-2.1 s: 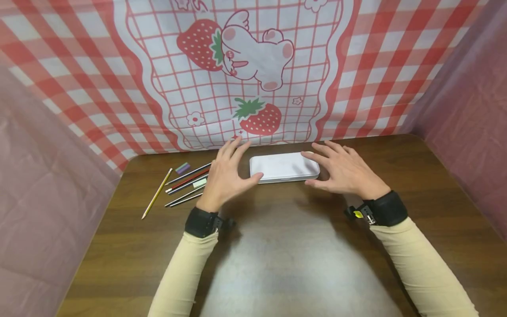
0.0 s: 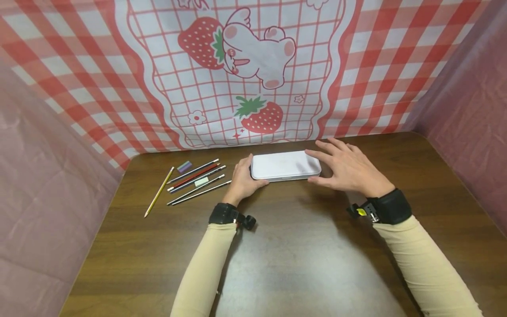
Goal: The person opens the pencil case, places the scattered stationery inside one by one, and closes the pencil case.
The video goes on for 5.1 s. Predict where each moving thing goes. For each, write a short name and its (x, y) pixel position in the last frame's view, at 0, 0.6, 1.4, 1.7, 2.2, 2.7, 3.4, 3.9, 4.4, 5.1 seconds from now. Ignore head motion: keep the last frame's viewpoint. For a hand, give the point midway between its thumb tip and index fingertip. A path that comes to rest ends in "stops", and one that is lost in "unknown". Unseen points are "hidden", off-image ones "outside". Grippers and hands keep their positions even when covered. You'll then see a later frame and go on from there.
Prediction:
right hand: (313, 167) (315, 151) (298, 158) (289, 161) (288, 167) (290, 166) (287, 167) stops

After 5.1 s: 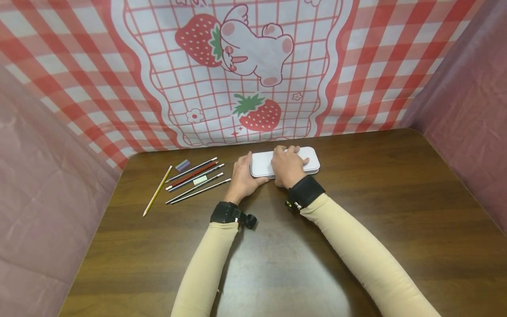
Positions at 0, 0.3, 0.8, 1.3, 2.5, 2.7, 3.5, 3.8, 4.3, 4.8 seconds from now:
white pencil case: (284, 163) (284, 163) (285, 162) (284, 162) (283, 162) (282, 161) (281, 157) (281, 154) stops
right hand: (285, 164) (284, 164) (284, 163) (283, 162) (286, 156) (287, 151) (287, 136) (286, 134) (284, 133) (279, 138)

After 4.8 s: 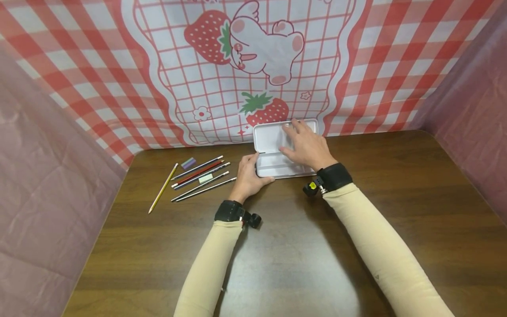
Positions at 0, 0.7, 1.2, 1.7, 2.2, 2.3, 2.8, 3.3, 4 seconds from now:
right hand: (286, 138) (287, 139) (287, 136) (301, 136) (317, 134) (320, 134) (323, 123) (330, 118) (324, 139)

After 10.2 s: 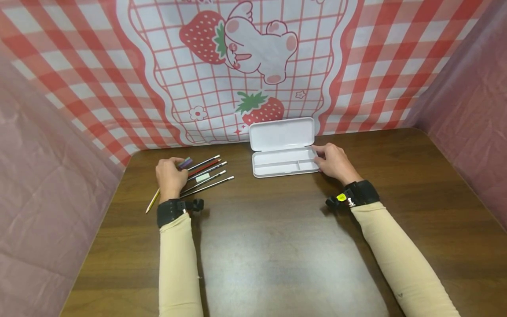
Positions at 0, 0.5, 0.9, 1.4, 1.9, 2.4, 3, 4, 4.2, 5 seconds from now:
dark striped pencil with white eraser tip: (194, 167) (194, 167) (193, 166) (193, 167) (193, 165) (190, 159) (195, 157) (198, 143) (202, 144) (225, 150)
left hand: (190, 165) (190, 170) (191, 171) (191, 172) (191, 172) (188, 166) (192, 164) (189, 150) (194, 151) (218, 155)

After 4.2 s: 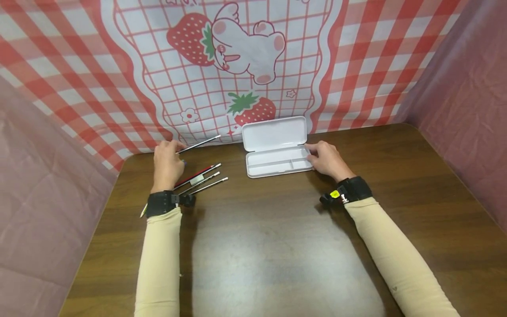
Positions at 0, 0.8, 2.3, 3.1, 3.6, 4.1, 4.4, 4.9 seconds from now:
dark striped pencil with white eraser tip: (193, 146) (216, 151) (256, 153) (273, 156) (278, 156) (278, 158) stops
left hand: (186, 153) (211, 156) (247, 155) (265, 158) (270, 158) (271, 160) stops

